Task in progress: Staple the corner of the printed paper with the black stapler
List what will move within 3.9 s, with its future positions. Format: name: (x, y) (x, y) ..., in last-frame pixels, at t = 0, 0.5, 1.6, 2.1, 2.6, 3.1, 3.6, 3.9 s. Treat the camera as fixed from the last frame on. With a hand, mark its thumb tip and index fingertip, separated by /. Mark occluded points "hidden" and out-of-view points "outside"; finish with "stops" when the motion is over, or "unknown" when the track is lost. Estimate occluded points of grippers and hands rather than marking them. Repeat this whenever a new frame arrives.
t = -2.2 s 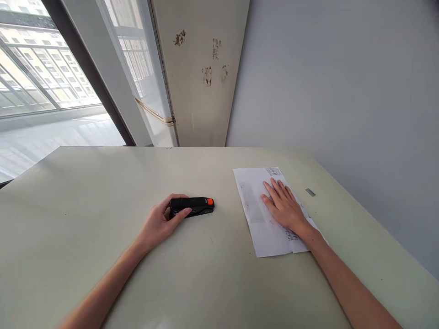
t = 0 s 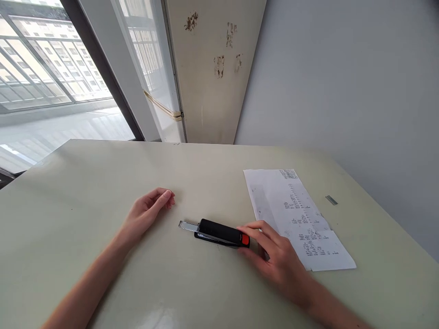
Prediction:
black stapler with orange button: (222, 234) (226, 240) (237, 247) (235, 250) (239, 224) (237, 230) (235, 234) (232, 234)
left hand: (172, 193)/(173, 205) (175, 194)/(174, 205) (189, 204)/(214, 213) (195, 210)/(215, 215) (194, 209)/(204, 206) (210, 226)/(207, 211) (218, 243)/(221, 231) (205, 223)/(201, 232)
right hand: (244, 247)/(237, 230) (245, 253)/(238, 235) (252, 239)/(255, 261) (248, 238)/(253, 265) (255, 231)/(253, 230) (251, 242)/(250, 235) (247, 246)/(247, 237) (246, 248)/(243, 237)

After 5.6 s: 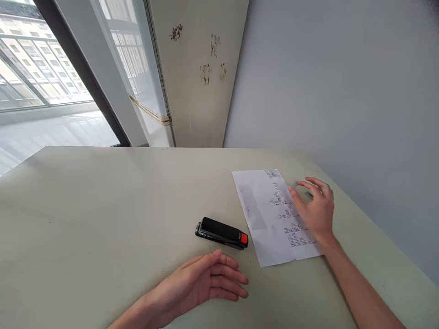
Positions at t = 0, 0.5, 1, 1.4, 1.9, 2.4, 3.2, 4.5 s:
black stapler with orange button: (222, 234) (222, 234) (222, 234) (222, 234) (218, 230) (161, 177) (155, 169) (155, 169)
printed white paper: (274, 215) (274, 215) (274, 215) (274, 215) (274, 215) (274, 215) (274, 215) (166, 260)
left hand: (221, 251)/(238, 271) (221, 249)/(236, 271) (222, 250)/(236, 273) (183, 227)/(187, 249) (207, 234)/(201, 213) (155, 185)/(145, 173) (126, 167)/(120, 166) (159, 192)/(153, 190)
right hand: (292, 189)/(296, 184) (304, 187)/(306, 182) (253, 239)/(248, 219) (248, 242)/(243, 228) (247, 237)/(236, 225) (246, 236)/(235, 227) (286, 195)/(307, 182) (244, 225)/(240, 226)

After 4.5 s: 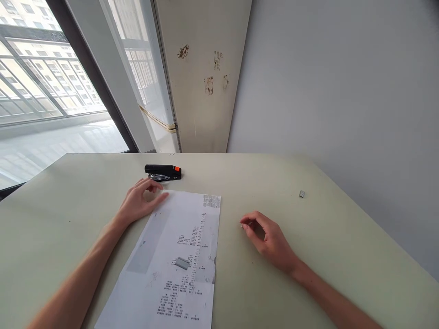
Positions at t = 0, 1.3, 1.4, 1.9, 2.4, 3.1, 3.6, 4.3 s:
black stapler with orange button: (163, 173) (163, 173) (163, 173) (163, 173) (163, 173) (163, 173) (165, 169) (251, 219)
printed white paper: (173, 256) (152, 243) stops
left hand: (167, 194)/(161, 193) (141, 194)/(140, 189) (135, 191)/(135, 186) (135, 191)/(134, 187) (137, 191)/(136, 188) (147, 178)/(138, 164) (169, 171)/(166, 167) (252, 224)/(248, 218)
right hand: (246, 226)/(243, 227) (243, 232)/(239, 238) (244, 232)/(239, 238) (244, 232)/(240, 238) (247, 232)/(241, 237) (248, 233)/(243, 237) (249, 233)/(244, 237) (271, 202)/(260, 207)

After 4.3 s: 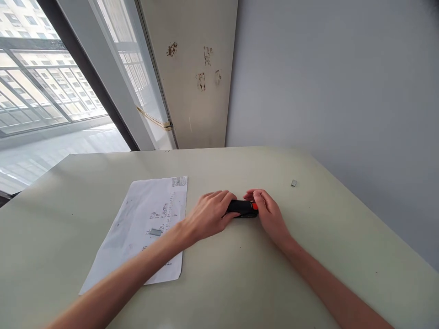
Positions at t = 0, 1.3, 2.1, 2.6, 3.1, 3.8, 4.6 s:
long strip of staples: (156, 232) (156, 232) (156, 232) (182, 209) (203, 193) (211, 207) (215, 210)
left hand: (238, 212)/(235, 207) (213, 215)/(216, 216) (158, 236)/(160, 225) (179, 210)/(182, 212) (208, 194)/(209, 192) (214, 208)/(216, 208) (217, 212)/(218, 208)
right hand: (256, 191)/(247, 196) (238, 216)/(237, 210) (243, 211)/(242, 207) (244, 210)/(242, 206) (244, 211)/(243, 205) (244, 213)/(243, 205) (244, 214)/(241, 207)

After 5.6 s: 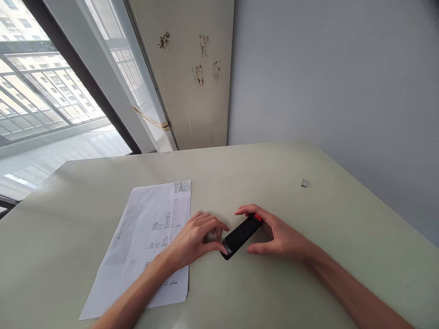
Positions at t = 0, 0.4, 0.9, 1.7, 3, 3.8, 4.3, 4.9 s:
black stapler with orange button: (242, 235) (241, 234) (243, 231) (253, 213) stops
printed white paper: (147, 243) (147, 243) (153, 241) (161, 279) (168, 273) (174, 269) (175, 269) (184, 271)
left hand: (232, 251)/(227, 237) (231, 245)/(225, 237) (158, 192)/(158, 187) (170, 219)/(162, 205) (159, 212)/(147, 225) (159, 210)/(158, 218) (159, 210)/(159, 216) (166, 213)/(169, 214)
right hand: (249, 249)/(238, 216) (248, 249)/(238, 214) (246, 234)/(246, 223) (253, 217)/(256, 208) stops

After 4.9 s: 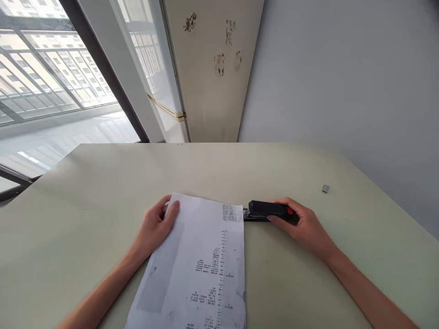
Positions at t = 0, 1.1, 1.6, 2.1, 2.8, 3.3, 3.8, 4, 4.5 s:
black stapler with orange button: (272, 212) (271, 213) (269, 219) (267, 222) (259, 221) (258, 223) (259, 224) (259, 224) (271, 222)
printed white paper: (197, 263) (207, 271) (214, 276) (221, 278) (224, 284) stops
left hand: (182, 203)/(183, 205) (185, 208)/(186, 201) (188, 213)/(184, 199) (198, 225)/(204, 219) (200, 230)/(208, 224) stops
right hand: (269, 214)/(271, 209) (271, 217)/(273, 210) (268, 225)/(271, 217) (271, 203)/(261, 200) (239, 198)/(235, 199) (236, 200)/(234, 204) (236, 201)/(235, 202) (235, 201)/(235, 204) (235, 205)/(233, 196)

